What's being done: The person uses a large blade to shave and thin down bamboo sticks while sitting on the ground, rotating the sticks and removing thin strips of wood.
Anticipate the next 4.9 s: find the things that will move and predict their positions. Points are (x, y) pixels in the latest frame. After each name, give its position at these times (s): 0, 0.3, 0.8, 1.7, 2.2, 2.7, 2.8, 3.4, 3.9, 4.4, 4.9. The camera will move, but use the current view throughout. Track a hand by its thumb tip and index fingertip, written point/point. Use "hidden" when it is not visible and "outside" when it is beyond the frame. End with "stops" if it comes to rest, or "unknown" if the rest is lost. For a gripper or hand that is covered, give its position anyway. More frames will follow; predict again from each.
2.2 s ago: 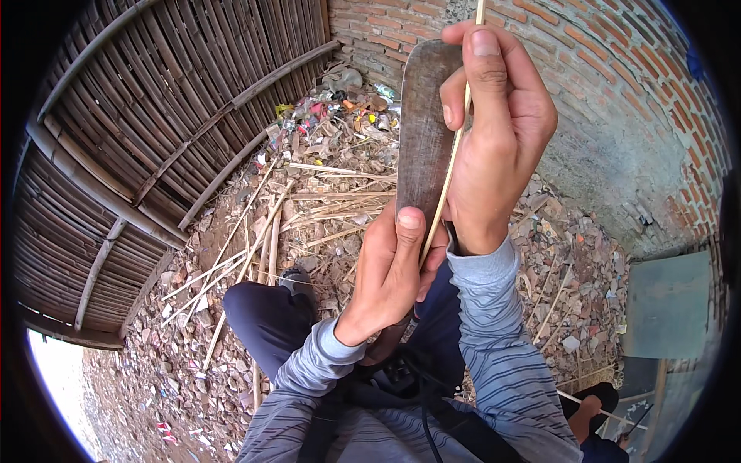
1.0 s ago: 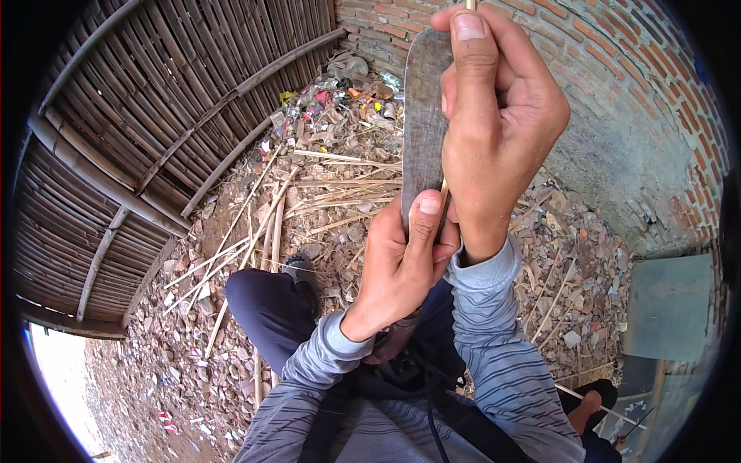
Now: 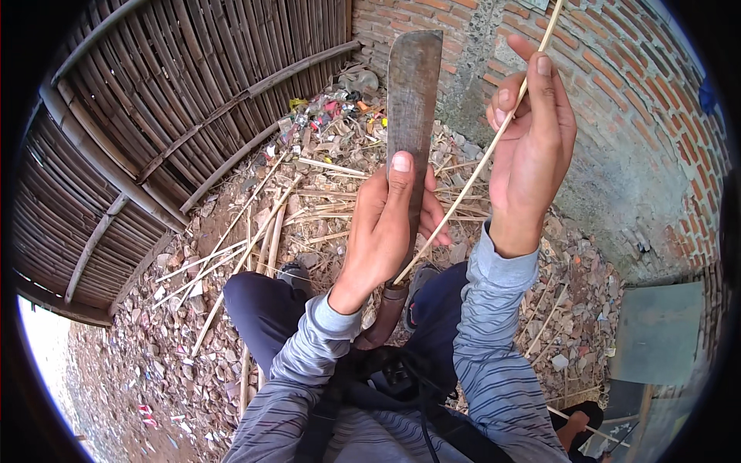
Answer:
machete with dark handle: (409, 145) (433, 161) (434, 179) (406, 177) (389, 204) (380, 231) (374, 240) (363, 255) (364, 254) (362, 254) (342, 228)
thin bamboo stick: (507, 120) (487, 119) (475, 136) (459, 127) (429, 127) (413, 144) (390, 146) (346, 147) (365, 132) (364, 134) (264, 124)
left hand: (399, 151)/(431, 186) (423, 166)/(451, 204) (436, 195)/(453, 229) (403, 186)/(433, 204) (389, 214)/(407, 218) (390, 239)/(382, 212) (387, 237)/(378, 203) (364, 250)/(367, 225) (370, 253)/(374, 240) (368, 249)/(370, 239) (329, 198)/(325, 177)
right hand: (547, 62)/(508, 47) (515, 50)/(473, 70) (499, 53)/(457, 81) (472, 88)/(440, 98) (405, 186)/(400, 172) (389, 209)/(389, 196) (381, 218)/(379, 209) (363, 250)/(364, 242) (387, 213)/(391, 180) (378, 241)/(382, 214) (366, 286)/(366, 265)

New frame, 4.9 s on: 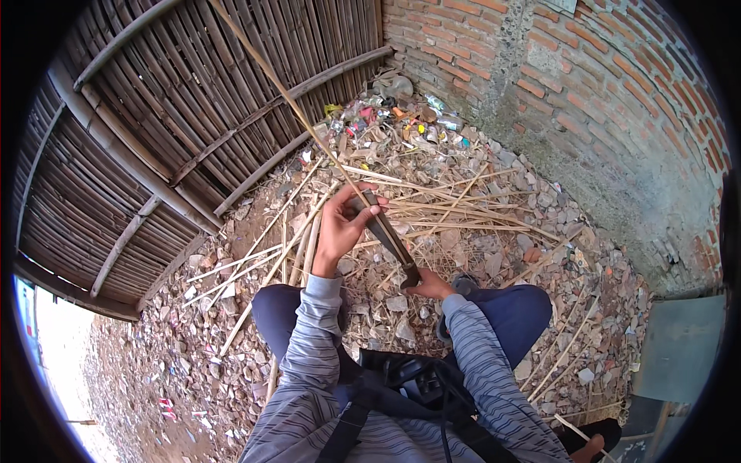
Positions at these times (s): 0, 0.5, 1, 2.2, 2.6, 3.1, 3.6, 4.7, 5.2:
machete with dark handle: (387, 236) (370, 220) (435, 202) (497, 249) (459, 241) (449, 251) (461, 242) (465, 253) (469, 217)
thin bamboo stick: (310, 130) (292, 125) (202, 127) (427, 245) (431, 257) (431, 264) (440, 247) (435, 250) (432, 251)
left hand: (377, 208)/(374, 186) (319, 143)/(320, 124) (151, 124)/(162, 104) (435, 252)/(430, 253) (433, 264)/(430, 264) (437, 267)/(433, 268) (445, 254)/(442, 253) (439, 259)/(436, 255) (439, 265)/(435, 265)
right hand: (406, 294)/(407, 273) (415, 280)/(403, 274) (456, 254)/(427, 269) (494, 256)/(502, 255) (466, 281)/(475, 281) (461, 283)/(469, 280) (466, 274)/(465, 284) (469, 274)/(473, 274) (476, 258)/(482, 257)

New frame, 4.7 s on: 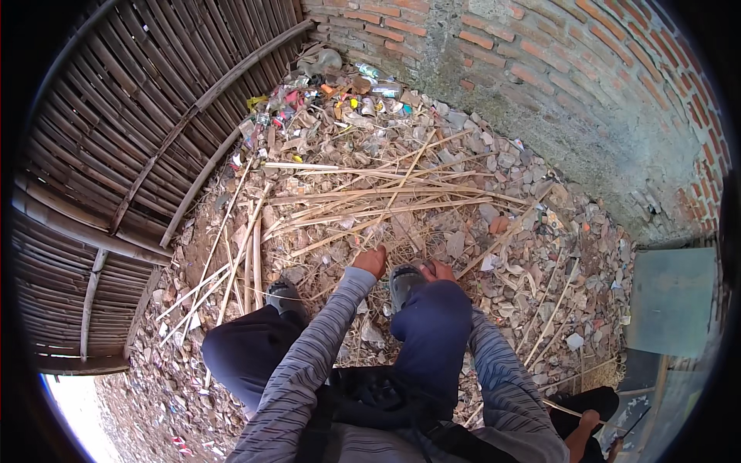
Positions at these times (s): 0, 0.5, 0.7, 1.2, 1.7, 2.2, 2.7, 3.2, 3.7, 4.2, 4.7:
machete with dark handle: (412, 243) (407, 207) (417, 254) (442, 209) (440, 250) (463, 246) hidden hidden hidden hidden hidden
thin bamboo stick: (377, 247) (374, 249) (373, 250) (370, 252) (368, 246) (367, 225) (380, 268) (379, 244) (196, 307) (356, 268) (385, 264)
left hand: (384, 256)/(380, 252) (386, 262)/(382, 261) (387, 266)/(385, 264) (379, 264)/(374, 264) (371, 259)/(368, 257) (333, 246)/(331, 243) (345, 285)/(329, 275) (366, 274)/(362, 270) (310, 308)/(324, 296) (352, 288)/(358, 273) (373, 307)/(365, 283)
right hand: (421, 267)/(427, 264) (423, 255)/(431, 249) (424, 268)/(428, 266) (442, 254)/(438, 262) (437, 281)/(441, 283) (468, 262)/(477, 254) (415, 263)/(426, 249) (401, 239)/(395, 233) (412, 291)/(406, 290) (403, 237)/(397, 218) (398, 242)/(392, 231)

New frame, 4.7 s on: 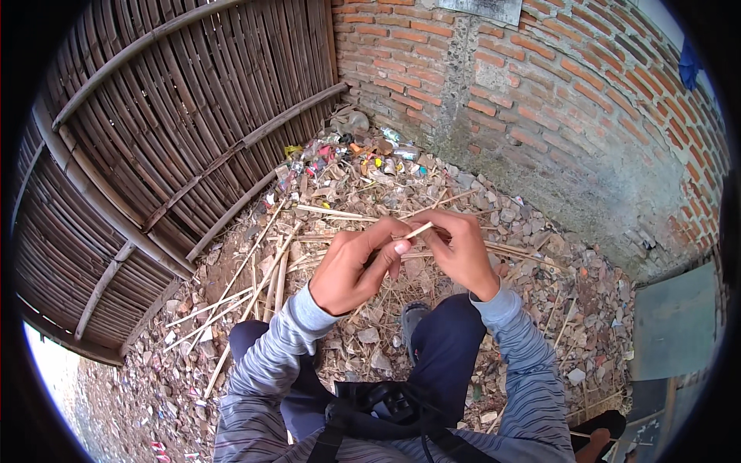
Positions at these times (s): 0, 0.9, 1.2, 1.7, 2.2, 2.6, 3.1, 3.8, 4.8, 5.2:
machete with dark handle: hidden (467, 286) (467, 286) (478, 255) (493, 199) (302, 204) (297, 215) (296, 218) (333, 182) (393, 181)
thin bamboo stick: (411, 234) (296, 227) (329, 241) (355, 252) (362, 257) (342, 267) (337, 270) (340, 270) (366, 267) (364, 286)
left hand: (405, 248)/(401, 236) (271, 206)/(280, 203) (307, 218)/(316, 216) (351, 237)/(358, 233) (361, 259)/(365, 252) (344, 268)/(344, 261) (335, 268)/(336, 263) (337, 266)/(340, 262) (366, 277)/(367, 262) (372, 292)/(371, 280)
right hand: (418, 227)/(415, 223) (472, 297)/(480, 289) (454, 334)/(466, 336) (478, 320)/(480, 325) (494, 260)/(486, 234) (399, 325)/(384, 264) (382, 322)/(362, 274) (382, 322)/(365, 277) (395, 284)/(389, 233) (435, 296)/(384, 263)

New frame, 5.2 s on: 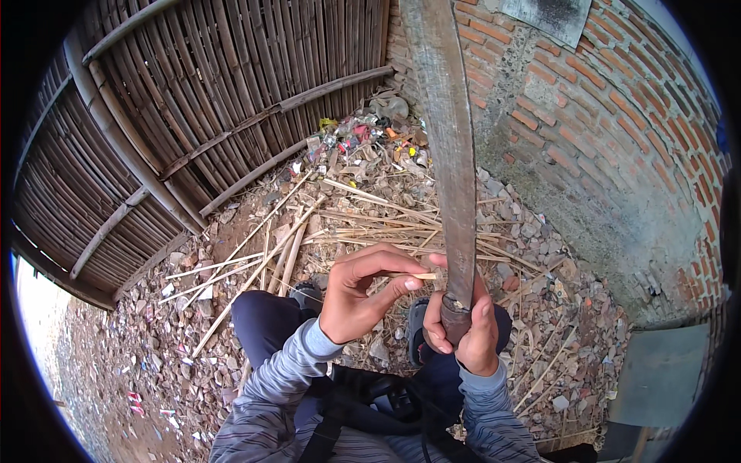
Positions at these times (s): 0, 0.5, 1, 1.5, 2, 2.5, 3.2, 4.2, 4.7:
machete with dark handle: (456, 174) (254, 328) (262, 357) (260, 362) (264, 307) (296, 229) (326, 205) (361, 203) (347, 206)
thin bamboo stick: (411, 275) (358, 258) (340, 264) (331, 261) (328, 258) (318, 264) (306, 271) (323, 274) (367, 301)
left hand: (417, 282)/(420, 270) (413, 330)/(414, 313) (405, 348)/(402, 328) (405, 350)/(400, 331) (403, 339)/(403, 319) (400, 328)/(399, 318) (404, 311)/(397, 304) (404, 316)/(399, 306) (402, 315)/(389, 307)
right hand: (492, 298)/(435, 255) (421, 384)/(431, 308) (416, 390)/(421, 328) (419, 388)/(416, 338) (424, 372)/(415, 336) (438, 358)/(412, 329) (432, 340)/(414, 312) (449, 328)/(419, 318) (461, 345)/(419, 287)

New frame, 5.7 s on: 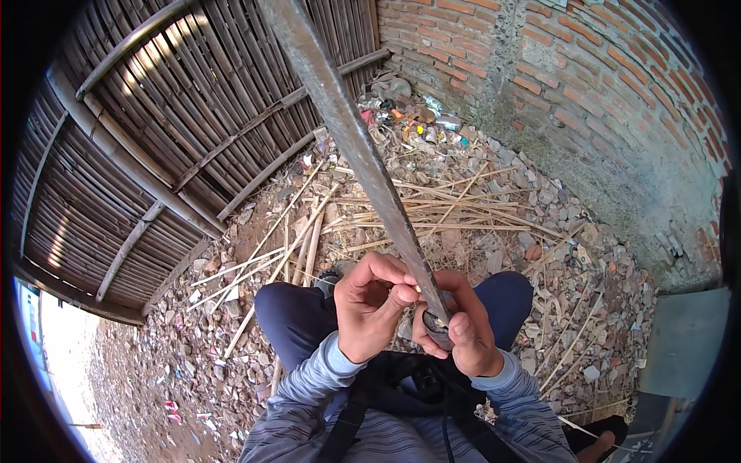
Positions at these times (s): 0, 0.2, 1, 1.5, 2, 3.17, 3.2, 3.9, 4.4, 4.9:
machete with dark handle: (370, 174) (369, 174) (365, 173) (329, 177) (317, 183) (375, 175) (373, 175) (345, 178) (315, 182) (402, 176)
thin bamboo stick: (415, 288) (411, 288) (410, 282) (404, 285) (395, 297) (409, 291) (409, 292) (407, 292) (394, 297) (406, 289)
left hand: (413, 289)/(405, 282) (410, 289)/(406, 282) (411, 285)/(402, 279) (406, 286)/(401, 282) (405, 290)/(393, 283) (409, 289)/(397, 282) (409, 290)/(395, 282) (407, 290)/(397, 285) (395, 291)/(387, 289) (409, 281)/(394, 281)
right hand: (462, 320)/(412, 279) (464, 318)/(411, 285) (449, 316)/(415, 266) (436, 325)/(416, 273) (433, 334)/(409, 287) (464, 328)/(419, 263) (464, 329)/(417, 265) (445, 331)/(407, 279) (432, 341)/(398, 288) (462, 303)/(397, 288)

